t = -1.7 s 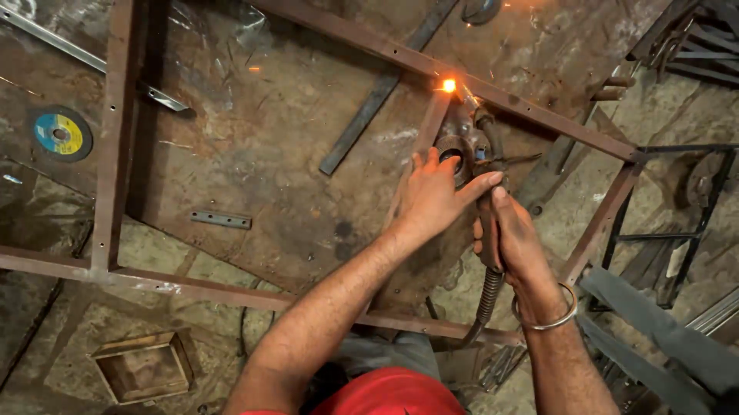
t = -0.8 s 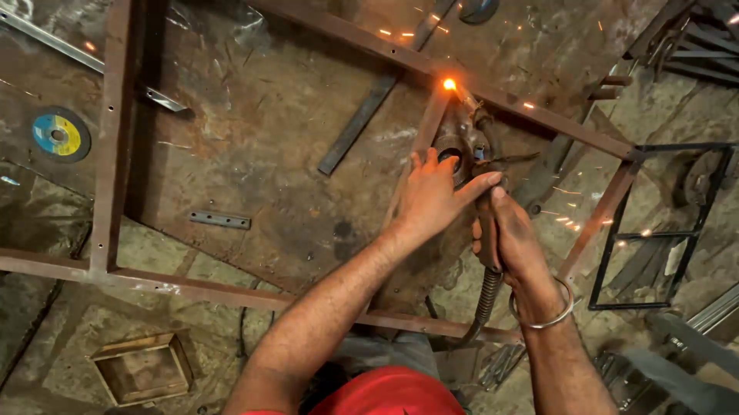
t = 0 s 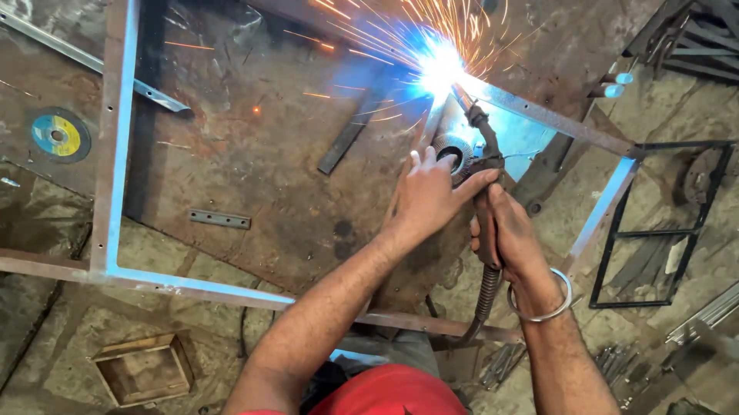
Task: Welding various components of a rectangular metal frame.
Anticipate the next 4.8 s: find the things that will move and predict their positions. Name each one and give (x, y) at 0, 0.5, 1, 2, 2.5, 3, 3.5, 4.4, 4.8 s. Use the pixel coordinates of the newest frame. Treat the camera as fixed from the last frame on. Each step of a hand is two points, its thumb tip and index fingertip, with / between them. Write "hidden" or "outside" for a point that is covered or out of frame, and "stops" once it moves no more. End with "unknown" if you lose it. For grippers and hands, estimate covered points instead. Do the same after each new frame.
MIG welding torch: (486, 180) (487, 182) (492, 189) outside outside outside outside outside (717, 226)
left hand: (492, 178)/(453, 162) (493, 180)/(453, 157) (490, 182)/(449, 164) (508, 374)/(491, 341) (510, 362)/(488, 335) (673, 323)/(638, 293) outside/(721, 279) (709, 217)/(661, 202) (731, 223)/(664, 200)
right hand: (499, 185)/(477, 201) (500, 189)/(476, 199) (505, 196)/(483, 210) outside unknown

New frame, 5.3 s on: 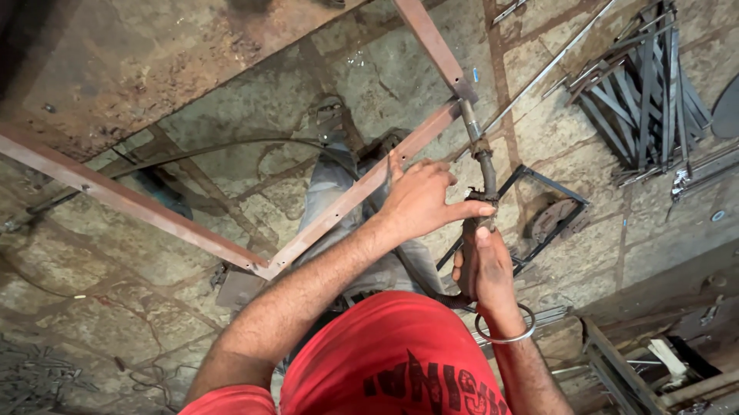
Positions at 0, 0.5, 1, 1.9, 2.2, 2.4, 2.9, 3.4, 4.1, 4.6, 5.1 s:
right hand: (487, 229)/(465, 232) (486, 227)/(468, 233) (487, 223)/(469, 230) (487, 225)/(466, 230) (489, 225)/(468, 232) (490, 228)/(467, 235) (488, 228)/(467, 236) (490, 229)/(467, 235) (490, 233)/(463, 250) (488, 232)/(467, 243) (491, 233)/(467, 244)

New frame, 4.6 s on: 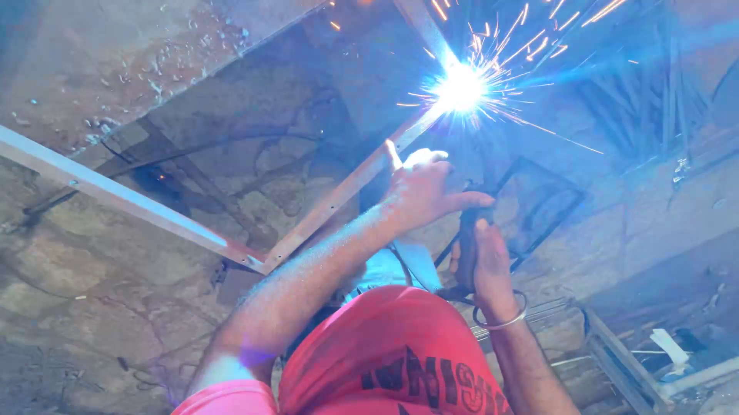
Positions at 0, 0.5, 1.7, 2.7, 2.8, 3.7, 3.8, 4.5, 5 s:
MIG welding torch: (478, 207) (480, 207) (478, 207) (480, 208) (480, 208) (480, 208) (480, 208) (481, 209) (497, 207)
right hand: (485, 222)/(464, 234) (487, 222)/(464, 234) (485, 222)/(464, 233) (486, 222)/(464, 231) (487, 222)/(464, 227) (487, 221)/(465, 222) (487, 221)/(466, 224) (488, 223)/(464, 224) (504, 223)/(475, 238)

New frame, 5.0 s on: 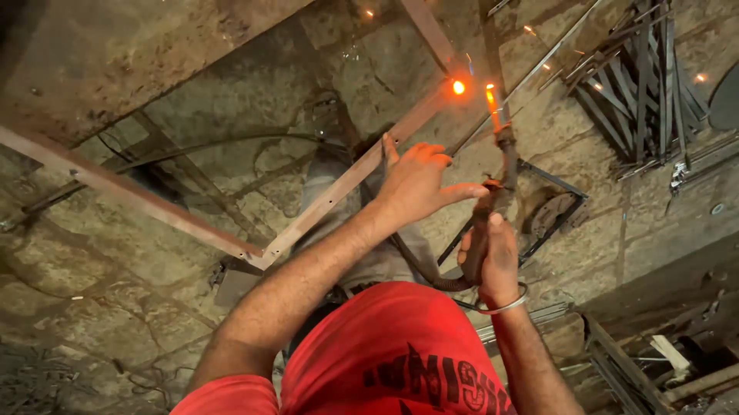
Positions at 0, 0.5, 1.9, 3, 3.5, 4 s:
MIG welding torch: (494, 202) (574, 209) (578, 154) hidden (455, 145) (381, 194)
rectangular brown metal frame: (328, 201) (312, 232) (52, 383) outside outside outside
left hand: (478, 200)/(441, 170) (396, 178)/(372, 154) (223, 318)/(197, 316) outside outside outside
right hand: (501, 217)/(472, 233) (574, 223)/(536, 213) (574, 131)/(551, 150) unknown

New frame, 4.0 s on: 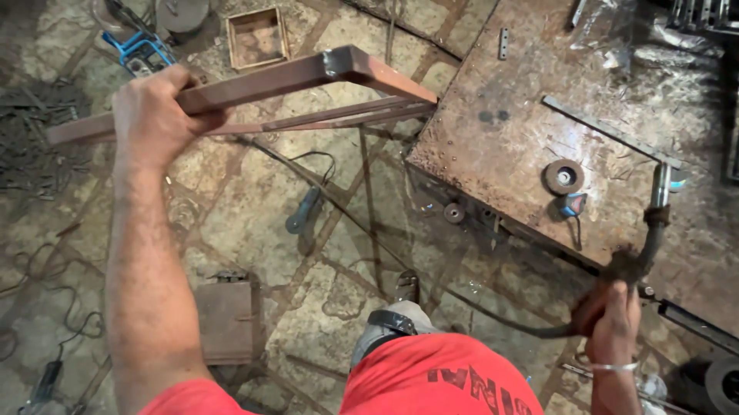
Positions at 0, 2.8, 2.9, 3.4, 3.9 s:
MIG welding torch: (624, 271) hidden hidden (521, 94) (521, 94)
rectangular brown metal frame: (294, 104) outside outside (200, 47) (213, 106)
left hand: (227, 112)/(194, 99) outside outside (140, 22)/(151, 25) (35, 142)/(67, 144)
right hand: (621, 282)/(606, 279) outside outside (369, 38)/(374, 45) (297, 54)/(277, 69)

